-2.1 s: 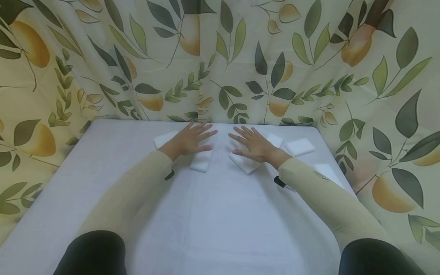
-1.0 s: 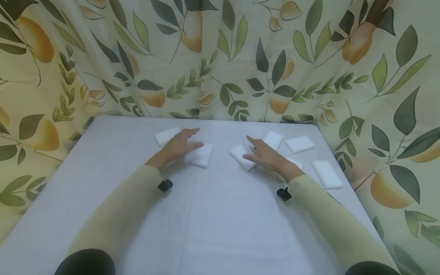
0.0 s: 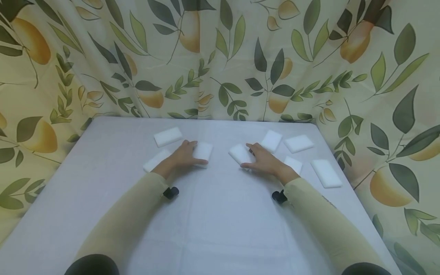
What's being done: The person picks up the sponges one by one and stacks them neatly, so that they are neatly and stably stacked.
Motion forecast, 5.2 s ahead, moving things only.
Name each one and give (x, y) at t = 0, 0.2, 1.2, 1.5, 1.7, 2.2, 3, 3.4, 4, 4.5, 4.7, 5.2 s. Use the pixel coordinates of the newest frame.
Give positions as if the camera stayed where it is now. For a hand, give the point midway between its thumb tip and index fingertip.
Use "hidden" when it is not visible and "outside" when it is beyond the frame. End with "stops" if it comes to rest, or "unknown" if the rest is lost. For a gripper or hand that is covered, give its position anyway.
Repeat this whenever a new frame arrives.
white rectangular sponge: (202, 154) (202, 155) (206, 154) (206, 154) (206, 154) (208, 154) (208, 154) (210, 157) (214, 160) (217, 162) stops
left hand: (209, 151) (210, 152) (212, 154) (213, 154) (214, 154) (213, 155) (212, 154) (214, 157) (217, 159) (220, 160) stops

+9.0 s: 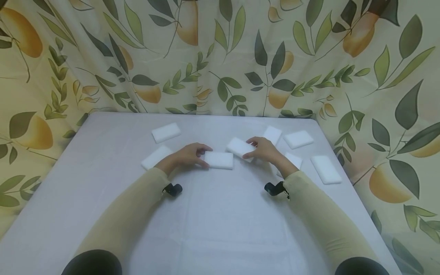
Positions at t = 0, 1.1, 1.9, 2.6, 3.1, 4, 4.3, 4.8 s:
white rectangular sponge: (241, 148) (238, 146) (231, 148) (226, 153) (223, 155) (220, 156) stops
right hand: (253, 149) (250, 146) (243, 148) (238, 152) (235, 154) (232, 156) stops

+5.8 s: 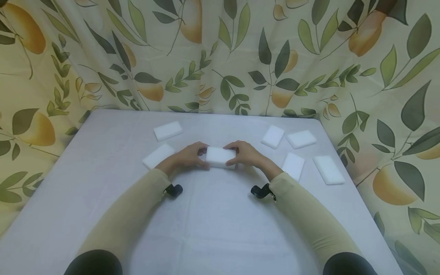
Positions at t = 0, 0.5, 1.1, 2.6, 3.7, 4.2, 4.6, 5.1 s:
right hand: (233, 156) (233, 156) (233, 156) (292, 150) (305, 166) (302, 166) stops

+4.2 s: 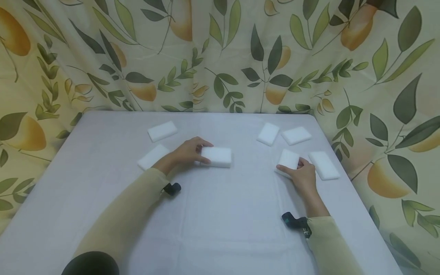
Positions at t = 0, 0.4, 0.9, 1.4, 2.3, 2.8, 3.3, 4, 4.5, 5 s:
white rectangular sponge: (287, 163) (287, 162) (287, 162) (287, 161) (284, 159) (282, 159) (279, 158) (272, 154) (262, 147) (251, 145)
right hand: (297, 162) (297, 162) (295, 163) (295, 163) (294, 162) (292, 162) (291, 163) (284, 156) (275, 150) (266, 148)

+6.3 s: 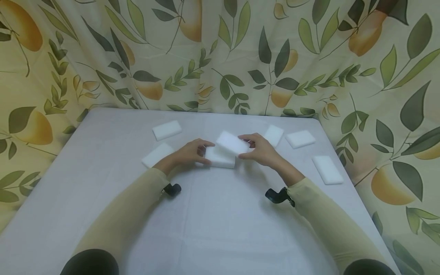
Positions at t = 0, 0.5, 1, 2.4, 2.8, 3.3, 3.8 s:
white rectangular sponge: (232, 144) (228, 147) (224, 149) (221, 152) stops
right hand: (247, 147) (243, 149) (240, 150) (236, 152) stops

